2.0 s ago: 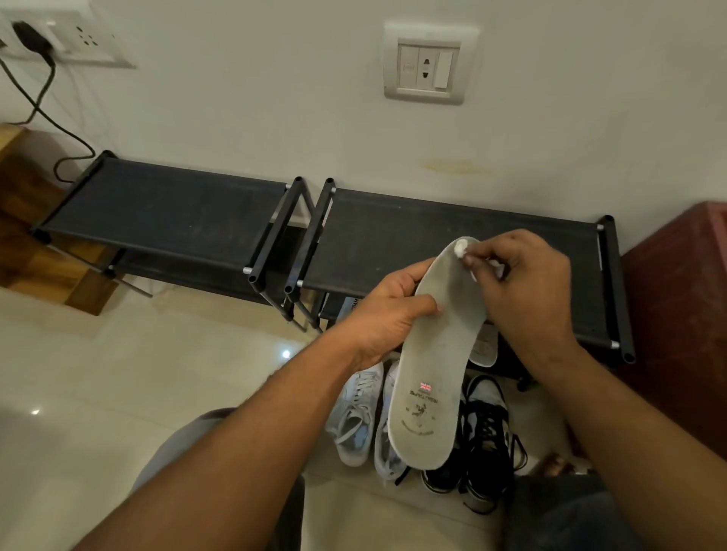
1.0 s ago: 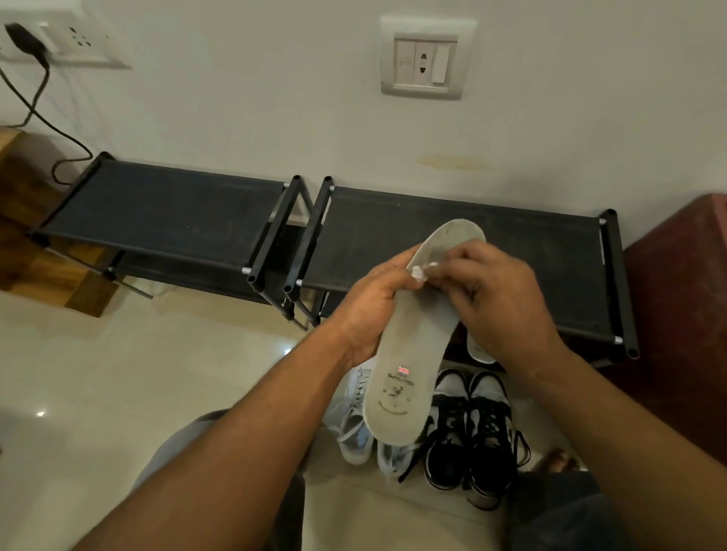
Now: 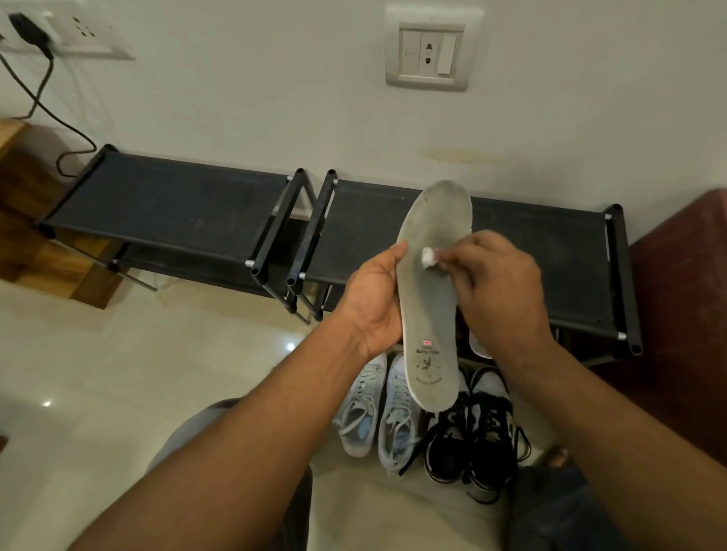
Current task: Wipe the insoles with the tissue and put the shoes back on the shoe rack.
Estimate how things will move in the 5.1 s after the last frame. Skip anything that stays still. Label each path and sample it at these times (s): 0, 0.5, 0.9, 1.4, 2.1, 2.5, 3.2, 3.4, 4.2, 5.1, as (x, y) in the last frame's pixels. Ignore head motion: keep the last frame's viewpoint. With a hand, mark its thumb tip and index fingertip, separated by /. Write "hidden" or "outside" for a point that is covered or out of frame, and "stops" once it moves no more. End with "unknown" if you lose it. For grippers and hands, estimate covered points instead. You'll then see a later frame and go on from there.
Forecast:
grey insole with printed logo: (432, 295) (418, 268) (432, 275) (427, 252) (436, 263) (422, 247) (431, 236) (437, 222) (406, 235) (443, 257)
crumpled white tissue: (429, 258) (396, 281) (434, 249) (392, 277) (424, 250) (387, 275) (397, 267) (400, 269) (385, 280) (489, 245)
left hand: (400, 247)/(432, 256) (383, 240)/(423, 247) (402, 244)/(440, 255) (406, 235)/(446, 254) (407, 246)/(444, 254) (400, 241)/(437, 255) (397, 237)/(437, 250) (391, 238)/(429, 249) (373, 239)/(413, 252) (423, 270)/(436, 263)
right hand: (445, 260)/(438, 253) (417, 289)/(407, 281) (448, 257)/(444, 246) (411, 293)/(401, 281) (445, 254)/(433, 243) (404, 299)/(390, 292) (412, 286)/(401, 274) (419, 280)/(410, 269) (400, 294)/(389, 283) (491, 239)/(490, 229)

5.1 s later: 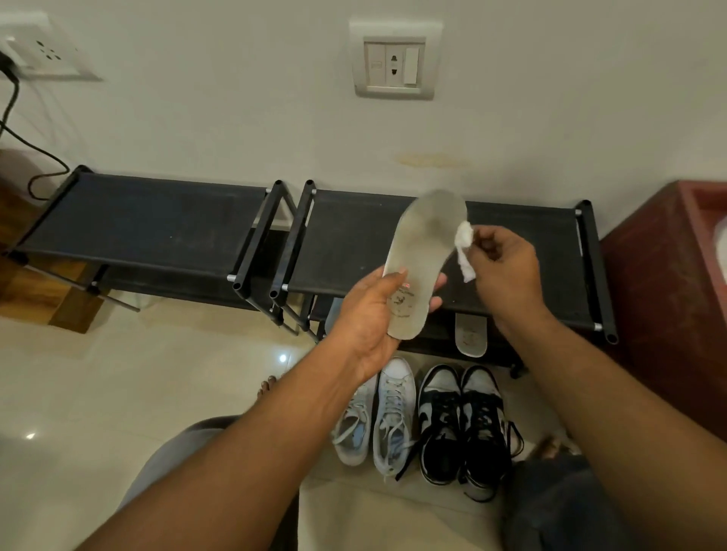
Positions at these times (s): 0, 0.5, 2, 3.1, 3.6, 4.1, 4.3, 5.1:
grey insole with printed logo: (420, 261) (398, 269) (419, 376) (429, 325) (423, 321) (424, 322) (425, 322) (426, 329)
crumpled white tissue: (465, 247) (484, 277) (447, 376) (450, 343) (442, 338) (445, 337) (444, 339) (503, 349)
left hand: (401, 275)/(414, 267) (393, 308)/(398, 288) (406, 407)/(400, 400) (417, 348)/(412, 347) (413, 348)/(412, 348) (414, 345)/(411, 345) (419, 346)/(416, 345) (461, 348)/(459, 364)
right hand: (466, 240)/(464, 231) (489, 276)/(464, 268) (427, 380)/(438, 391) (433, 352)/(452, 349) (429, 340)/(440, 347) (430, 335)/(441, 346) (426, 337)/(438, 347) (481, 343)/(499, 360)

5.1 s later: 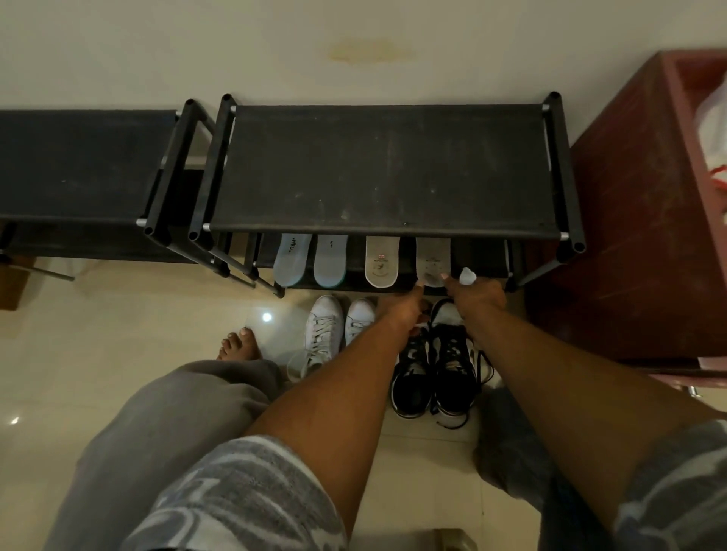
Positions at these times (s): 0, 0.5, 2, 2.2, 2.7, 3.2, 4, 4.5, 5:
grey insole with printed logo: (433, 257) (434, 256) (397, 161) (388, 134) (399, 129) (386, 134) (374, 138) (405, 124) (402, 116)
crumpled white tissue: (467, 276) (467, 269) (384, 175) (375, 161) (369, 181) (382, 160) (363, 185) (371, 176) (353, 188)
left hand: (422, 279)/(422, 297) (435, 272)/(432, 282) (347, 249)/(346, 207) (362, 222)/(364, 187) (382, 220)/(380, 190) (366, 221)/(362, 189) (360, 214)/(355, 185) (333, 179)/(360, 184) (331, 178)/(357, 181)
right hand: (444, 272)/(464, 288) (443, 277)/(461, 283) (388, 182)/(397, 149) (384, 171)/(390, 138) (374, 190)/(394, 172) (394, 170)/(398, 156) (364, 196)/(373, 183) (383, 181)/(377, 169) (360, 209)/(354, 197)

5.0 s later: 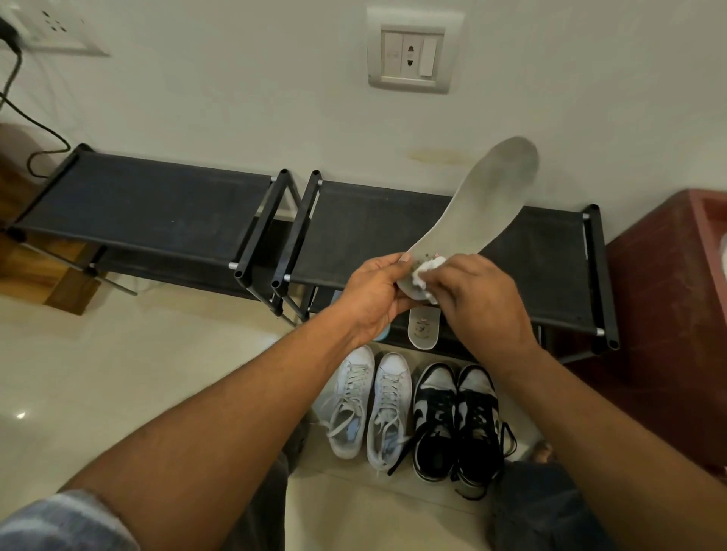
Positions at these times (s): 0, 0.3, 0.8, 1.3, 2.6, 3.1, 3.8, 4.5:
grey insole with printed logo: (473, 220) (467, 218) (450, 225) (456, 230) (471, 242) (497, 243) (469, 237) (447, 234)
crumpled white tissue: (428, 273) (430, 271) (415, 283) (438, 259) (452, 249) (444, 255) (425, 265) (424, 266)
left hand: (409, 260)/(428, 264) (404, 257)/(423, 260) (395, 254)/(414, 256) (404, 257)/(423, 261) (435, 296)/(450, 272) (435, 302)/(448, 280) (417, 300)/(426, 268) (420, 304)/(438, 269)
right hand: (432, 290)/(428, 280) (435, 285)/(433, 276) (421, 308)/(416, 297) (439, 274)/(437, 264) (459, 260)/(455, 246) (455, 265)/(446, 251) (431, 283)/(426, 269) (433, 287)/(427, 273)

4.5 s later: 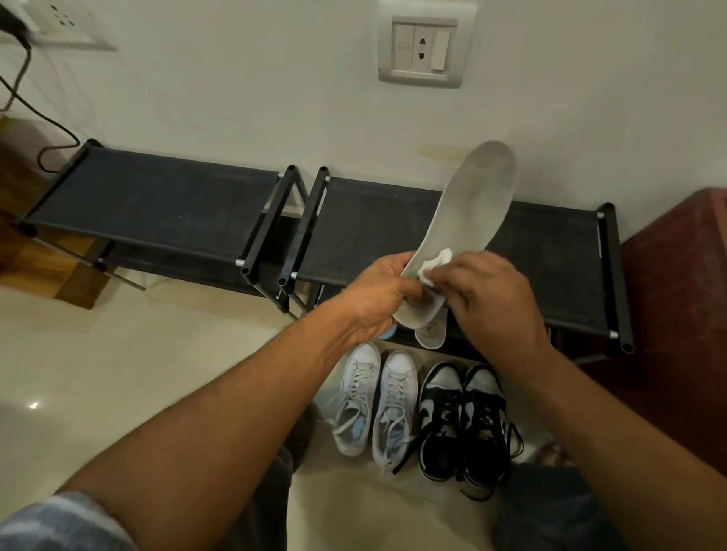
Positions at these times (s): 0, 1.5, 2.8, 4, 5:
grey insole with printed logo: (458, 234) (456, 246) (444, 268) (447, 280) (433, 286)
crumpled white tissue: (434, 266) (432, 269) (456, 254) (460, 250) (427, 274)
left hand: (429, 305)/(447, 269) (428, 302)/(442, 277) (429, 312)/(448, 279) (434, 319)/(455, 285) (433, 305)/(440, 277)
right hand: (442, 287)/(437, 273) (438, 290)/(432, 277) (463, 267)/(457, 256) (466, 262)/(460, 251) (433, 298)/(427, 284)

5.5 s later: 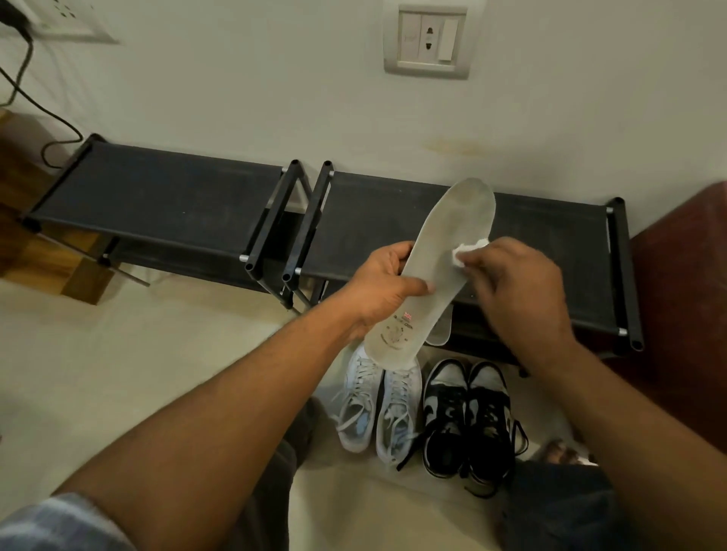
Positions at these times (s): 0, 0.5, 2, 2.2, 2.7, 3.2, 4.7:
grey insole with printed logo: (434, 273) (429, 269) (440, 288) (441, 289) (441, 294) (442, 300) (421, 304)
crumpled white tissue: (467, 252) (463, 255) (461, 254) (458, 253) (431, 273) (447, 257) (454, 257)
left hand: (432, 292)/(433, 259) (428, 287)/(428, 254) (432, 305)/(449, 274) (433, 306)/(449, 276) (431, 312)/(450, 289) (438, 319)/(454, 293) (426, 294)/(433, 267)
right hand: (469, 267)/(465, 253) (466, 270)/(462, 256) (464, 269)/(459, 255) (461, 268)/(455, 255) (437, 297)/(427, 283) (451, 278)/(444, 262) (456, 273)/(450, 261)

